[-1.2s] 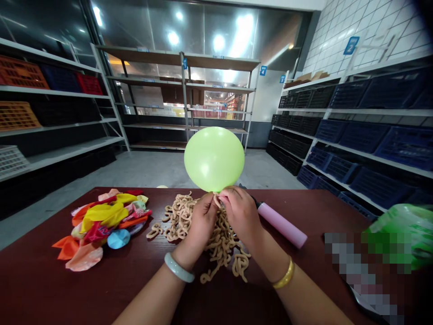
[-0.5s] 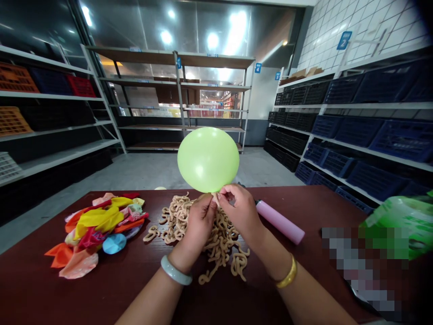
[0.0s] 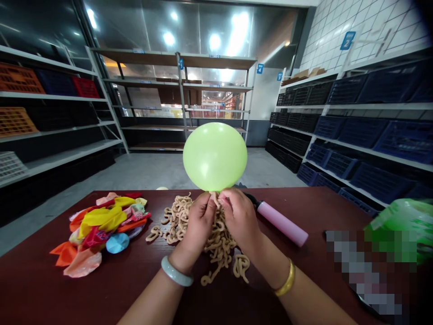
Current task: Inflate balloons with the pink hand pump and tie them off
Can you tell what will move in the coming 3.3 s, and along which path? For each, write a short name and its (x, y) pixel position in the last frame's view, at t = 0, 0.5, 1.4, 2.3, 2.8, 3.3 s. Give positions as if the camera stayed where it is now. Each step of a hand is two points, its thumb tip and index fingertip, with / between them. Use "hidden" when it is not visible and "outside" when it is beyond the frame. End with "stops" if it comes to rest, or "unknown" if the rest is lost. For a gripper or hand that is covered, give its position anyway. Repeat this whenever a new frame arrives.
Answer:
inflated light green balloon: (215, 157) (213, 156) (216, 156) (222, 160) (210, 157) (235, 157)
left hand: (216, 198)/(220, 205) (220, 200)/(224, 204) (221, 201)/(225, 205) (223, 201)/(224, 208) (223, 200)/(222, 213) (226, 201)/(223, 212)
right hand: (224, 198)/(220, 201) (223, 197)/(222, 198) (227, 197)/(220, 198) (225, 199)/(226, 202) (229, 191)/(231, 195) unknown

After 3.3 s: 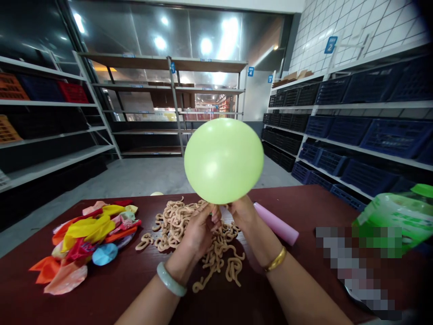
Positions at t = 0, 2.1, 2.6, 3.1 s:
uninflated pink-red balloon: (127, 222) (59, 237) (78, 219) (94, 222)
uninflated pale green balloon: (128, 216) (128, 216) (150, 214) (148, 234)
left hand: (216, 205)/(213, 217) (158, 201)/(174, 206) (166, 205)/(184, 217) (142, 203)/(167, 205)

